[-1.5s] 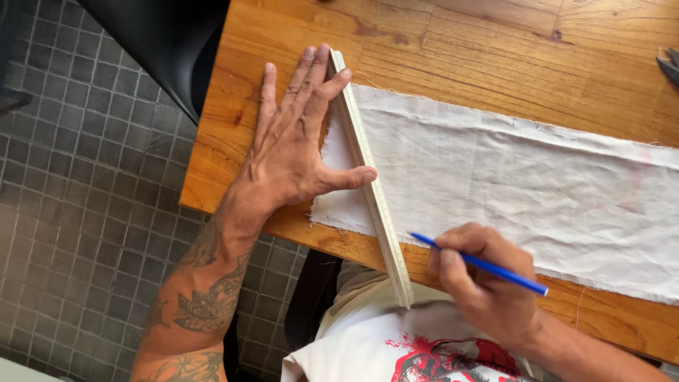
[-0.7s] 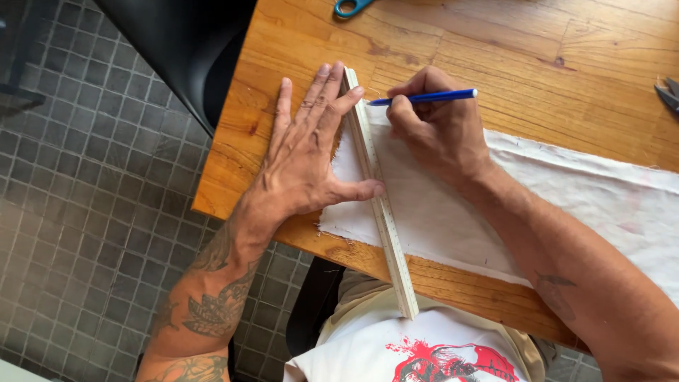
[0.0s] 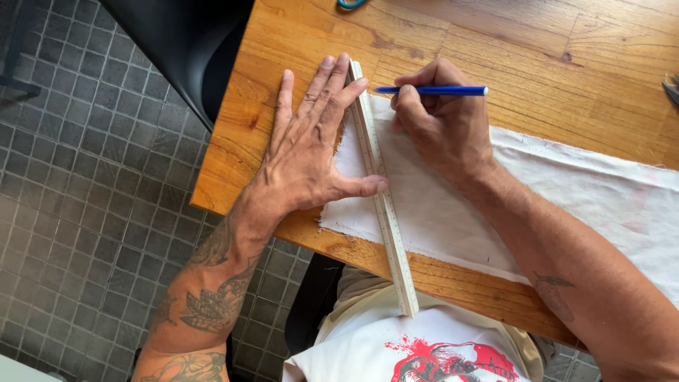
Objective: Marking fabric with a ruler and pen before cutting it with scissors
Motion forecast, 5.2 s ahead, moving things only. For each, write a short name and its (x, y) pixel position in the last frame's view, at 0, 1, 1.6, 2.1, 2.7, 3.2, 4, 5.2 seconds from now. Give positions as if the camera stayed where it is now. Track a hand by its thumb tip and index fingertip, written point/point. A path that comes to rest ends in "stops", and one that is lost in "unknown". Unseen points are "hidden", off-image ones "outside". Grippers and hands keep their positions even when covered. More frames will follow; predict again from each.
blue ballpoint pen: (431, 90) (435, 202) (444, 291) (448, 317) (452, 317) (466, 230) (406, 126) (459, 291)
left hand: (386, 190)/(363, 79) (368, 176)/(355, 126) (374, 190)/(377, 130) stops
right hand: (404, 89)/(404, 90) (408, 220)/(410, 205) (400, 340)/(418, 298) (406, 322)/(431, 317) (412, 321)/(431, 317) (452, 227)/(433, 183) (393, 118)/(391, 124) (442, 287)/(440, 289)

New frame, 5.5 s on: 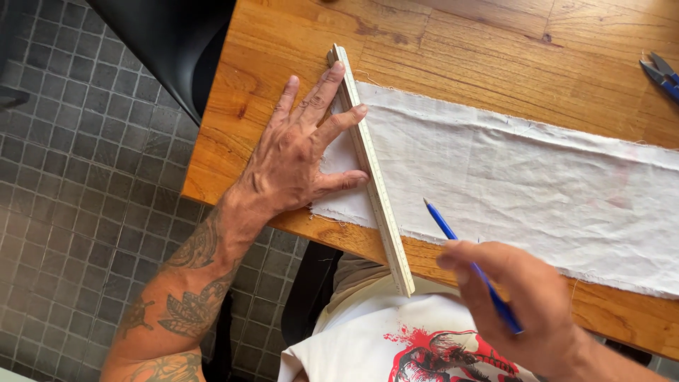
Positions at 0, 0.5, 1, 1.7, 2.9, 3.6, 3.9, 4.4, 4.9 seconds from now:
white triangular scale ruler: (372, 171) (372, 175) (430, 181) (483, 225) (619, 31) (619, 31) (602, 61) (479, 119) (453, 110)
blue ballpoint pen: (473, 266) (421, 273) (550, 236) (612, 215) (599, 109) (598, 119) (675, 114) (582, 147) (548, 141)
left hand: (370, 179)/(365, 111) (362, 165)/(362, 121) (377, 158)/(367, 146) (415, 239)/(406, 234) (357, 185)/(350, 122) (358, 185)/(354, 125) (356, 185)/(348, 124) (356, 109)/(346, 53) (349, 104)/(345, 75)
right hand: (464, 274)/(452, 251) (408, 276)/(411, 282) (531, 233)/(529, 238) (590, 218)/(581, 214) (548, 110)/(543, 111) (552, 118)/(548, 118) (629, 101)/(640, 93) (551, 139)/(545, 128) (519, 137)/(512, 121)

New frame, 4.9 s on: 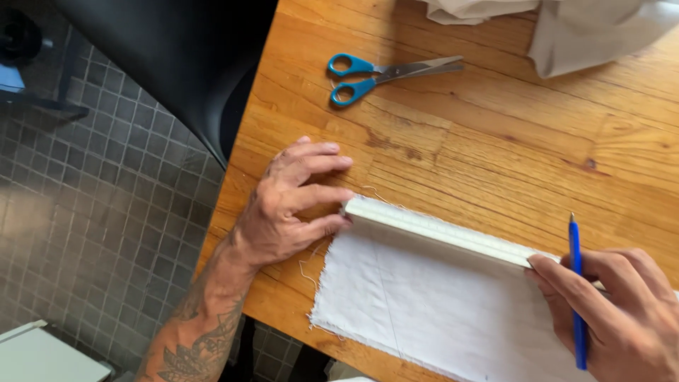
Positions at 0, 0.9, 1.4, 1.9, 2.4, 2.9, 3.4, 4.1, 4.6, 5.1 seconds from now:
white triangular scale ruler: (467, 242) (468, 244) (480, 243) (486, 250) (487, 248) (489, 250) (486, 249) stops
blue ballpoint pen: (577, 292) (579, 295) (626, 302) (668, 309) (663, 318) (665, 321) (664, 310) (662, 307) (664, 307) (659, 314)
left hand: (353, 223)/(350, 195) (347, 215)/(340, 212) stops

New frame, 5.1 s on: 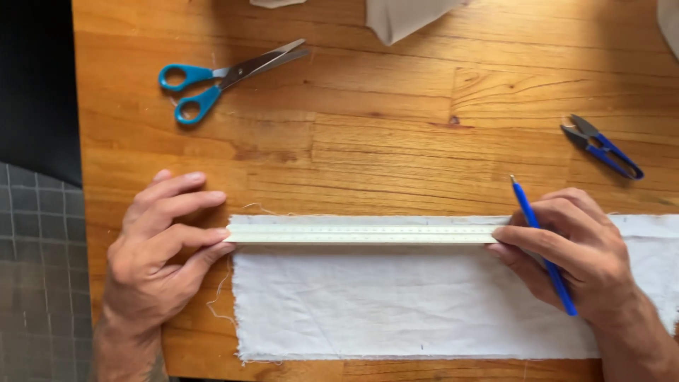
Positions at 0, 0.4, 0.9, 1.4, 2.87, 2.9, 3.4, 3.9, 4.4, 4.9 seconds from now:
white triangular scale ruler: (382, 232) (384, 234) (399, 280) (392, 356) (389, 360) (389, 354) (395, 252) (391, 236) (389, 232) (392, 228)
blue ballpoint pen: (543, 246) (546, 245) (577, 275) (541, 353) (541, 373) (544, 370) (560, 262) (551, 246) (553, 239) (556, 230)
left hand: (234, 238)/(226, 237) (237, 238)/(228, 237) (218, 302)/(217, 299) (244, 380)/(235, 381) (243, 372)/(237, 369) (243, 366)/(236, 363) (243, 256)/(228, 256) (239, 238)/(228, 240) (242, 242)/(225, 241) (243, 243)/(227, 241)
right hand: (492, 245)/(498, 232) (493, 244)/(502, 232) (520, 284)/(530, 268) (498, 348)/(500, 337) (496, 357)/(500, 352) (497, 352)/(502, 347) (507, 250)/(515, 248) (500, 239)/(505, 231) (502, 231)/(509, 225) (506, 225)/(513, 214)

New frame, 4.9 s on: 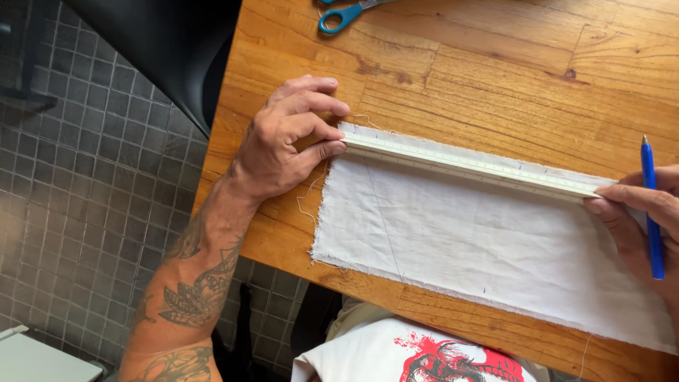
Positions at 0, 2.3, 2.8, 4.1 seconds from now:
white triangular scale ruler: (483, 168) (484, 157) (471, 156) (477, 158)
blue ballpoint pen: (651, 208) (654, 190) (605, 152) (607, 144)
right hand: (592, 200)/(604, 189) (647, 209)/(639, 178) (539, 149)/(536, 135) (544, 146)/(540, 152)

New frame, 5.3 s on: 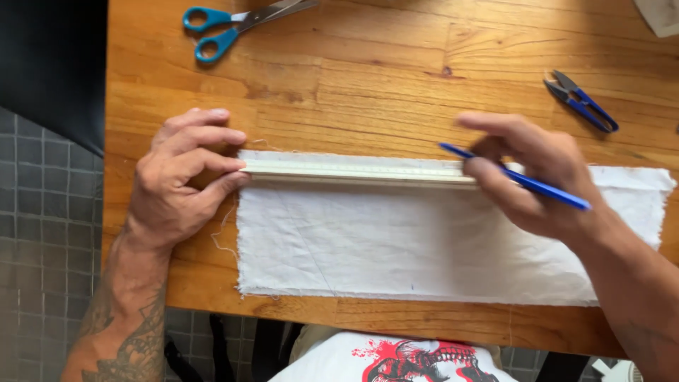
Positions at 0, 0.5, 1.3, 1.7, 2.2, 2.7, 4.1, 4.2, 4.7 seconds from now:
white triangular scale ruler: (380, 173) (375, 175) (381, 172) (373, 177) (376, 214) (377, 214) (376, 205) (378, 205) (384, 215)
blue ballpoint pen: (515, 176) (502, 170) (520, 172) (492, 134) (465, 136) stops
left hand: (250, 170)/(240, 167) (253, 174)/(243, 169) (254, 173)/(243, 170) (258, 242)/(243, 238) (310, 309)/(299, 318) (316, 320)/(306, 326) (313, 323)/(301, 313) (321, 335)/(324, 294) (322, 328)/(349, 282)
right hand: (473, 160)/(460, 120) (450, 169)/(458, 168) (469, 153)/(453, 154) (452, 132)/(451, 133) (427, 140)/(424, 136) (431, 130)/(419, 128) stops

